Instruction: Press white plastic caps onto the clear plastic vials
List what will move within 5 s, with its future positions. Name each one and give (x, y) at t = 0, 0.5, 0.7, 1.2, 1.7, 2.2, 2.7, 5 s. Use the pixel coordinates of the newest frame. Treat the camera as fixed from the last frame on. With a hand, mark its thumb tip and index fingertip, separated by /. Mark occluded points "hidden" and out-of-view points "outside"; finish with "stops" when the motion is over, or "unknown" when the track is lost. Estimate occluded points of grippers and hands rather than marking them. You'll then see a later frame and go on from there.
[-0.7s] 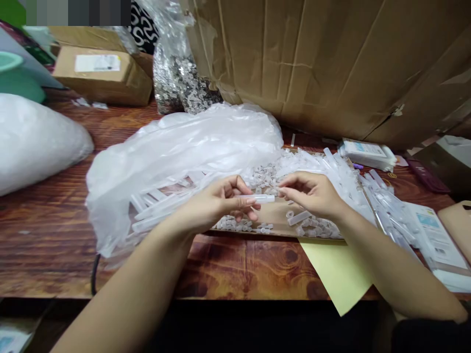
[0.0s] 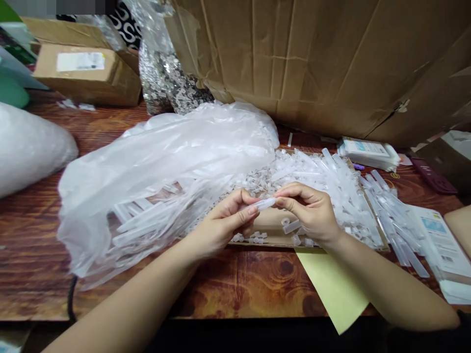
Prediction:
clear plastic vial: (262, 204) (262, 200) (249, 194) (261, 202) (265, 205) (259, 210) (258, 213) hidden
left hand: (261, 207)/(255, 209) (258, 203)/(254, 203) (254, 198)/(246, 198) (258, 206)/(253, 206) (259, 208)/(256, 210) (261, 212)/(253, 212) (261, 212)/(254, 213) (183, 193)/(180, 180)
right hand: (274, 199)/(275, 201) (278, 206)/(277, 208) (283, 223)/(282, 222) (276, 203)/(273, 200) (272, 207)/(275, 203) (270, 208)/(278, 215) (273, 207)/(278, 216) (267, 208)/(261, 216)

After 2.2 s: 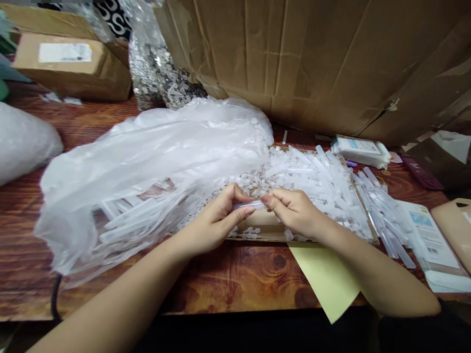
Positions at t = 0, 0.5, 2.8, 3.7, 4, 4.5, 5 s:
clear plastic vial: hidden hidden hidden (251, 198) (254, 202) (254, 208) (257, 200)
bunch of clear plastic vials: hidden hidden hidden (235, 204) (236, 208) (245, 219) (244, 216)
left hand: (253, 207)/(246, 207) (253, 207)/(246, 208) (174, 189)/(172, 176) (260, 209)/(258, 206) (255, 205)/(256, 204) (257, 209)/(256, 209) (262, 209)/(253, 210)
right hand: (262, 203)/(271, 210) (265, 202)/(270, 211) (260, 204)/(255, 212) (275, 195)/(274, 189) (267, 197)/(266, 194) (262, 206)/(264, 209) (264, 206)/(268, 208)

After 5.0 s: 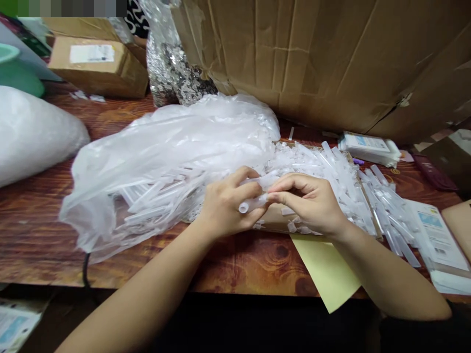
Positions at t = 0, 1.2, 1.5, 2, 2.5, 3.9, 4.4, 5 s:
clear plastic vial: (261, 189) (239, 178) (240, 177) (252, 185) (251, 183) (271, 187) (329, 165) hidden
bunch of clear plastic vials: (249, 205) (228, 192) (226, 191) (238, 197) (237, 196) (235, 197) (224, 183) (220, 184)
left hand: (266, 198)/(257, 199) (225, 162)/(232, 192) (222, 162)/(233, 190) (238, 169)/(247, 199) (234, 168)/(246, 187) (257, 187)/(252, 209) (237, 164)/(237, 175) (226, 162)/(236, 156)
right hand: (267, 195)/(271, 196) (267, 193)/(262, 190) (283, 196)/(282, 198) (265, 193)/(260, 188) (265, 187)/(267, 192) (285, 188)/(288, 190) (321, 170)/(324, 163) (288, 184)/(282, 188)

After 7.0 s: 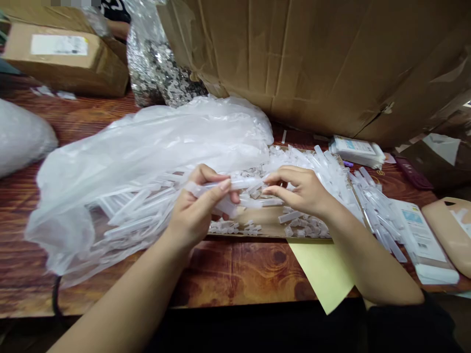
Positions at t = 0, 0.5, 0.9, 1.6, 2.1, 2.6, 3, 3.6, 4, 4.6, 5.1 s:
bunch of clear plastic vials: (219, 201) (220, 198) (220, 199) (223, 208) (224, 212) (220, 214) (213, 198) (204, 197) (207, 189) hidden hidden
clear plastic vial: (244, 183) (239, 183) (246, 185) (248, 192) (242, 197) (246, 203) (302, 179) hidden hidden hidden hidden
left hand: (233, 184)/(218, 186) (235, 182)/(223, 180) (233, 183)/(222, 183) (239, 189)/(226, 188) (241, 193)/(230, 191) (247, 209)/(237, 207) (221, 163)/(218, 185) (219, 169)/(208, 198) (241, 192)/(215, 208) (229, 197)/(226, 207) (232, 195)/(225, 208)
right hand: (264, 192)/(264, 194) (276, 195)/(266, 196) (270, 187)/(272, 182) (257, 198)/(256, 196) (258, 196)/(257, 200) (259, 198)/(269, 208) (298, 182)/(299, 182) (258, 223)/(253, 231) (256, 223)/(253, 229) (228, 212)/(219, 220) (219, 218)/(219, 232)

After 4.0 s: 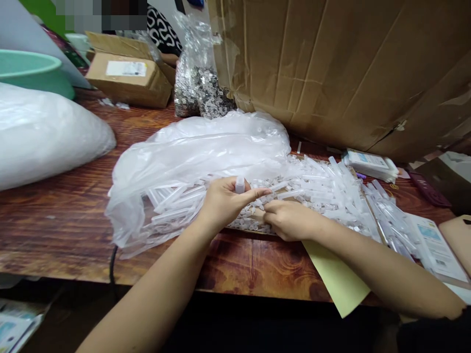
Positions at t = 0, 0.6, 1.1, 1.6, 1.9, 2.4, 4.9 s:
clear plastic vial: hidden (254, 200) (252, 205) (251, 189) (252, 192) (257, 191) (265, 211)
left hand: (267, 190)/(244, 202) (257, 193)/(252, 203) (262, 191)/(253, 203) (256, 178)/(244, 193) (257, 180)/(244, 195) (248, 186)/(247, 194) (264, 199)/(261, 209)
right hand: (274, 221)/(271, 227) (264, 202)/(257, 207) (254, 207)/(256, 217) (273, 198)/(271, 202) (265, 198)/(262, 195) (274, 188)/(266, 180) (265, 226)/(263, 213)

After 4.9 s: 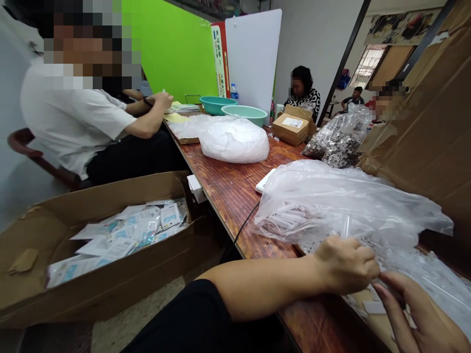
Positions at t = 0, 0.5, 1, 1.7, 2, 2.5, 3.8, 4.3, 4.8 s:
clear plastic vial: (375, 279) (405, 307) (393, 289) outside outside hidden hidden hidden hidden
clear plastic vial: hidden hidden hidden hidden (389, 250) (372, 232) (371, 260) (370, 259) (374, 261)
left hand: (376, 265)/(362, 271) (410, 329)/(386, 298) (384, 288)/(375, 280) (408, 292)/(421, 285) (415, 275)/(403, 243) (399, 251)/(381, 230) (378, 224)/(357, 240) (360, 224)/(356, 237) (379, 230)/(360, 239)

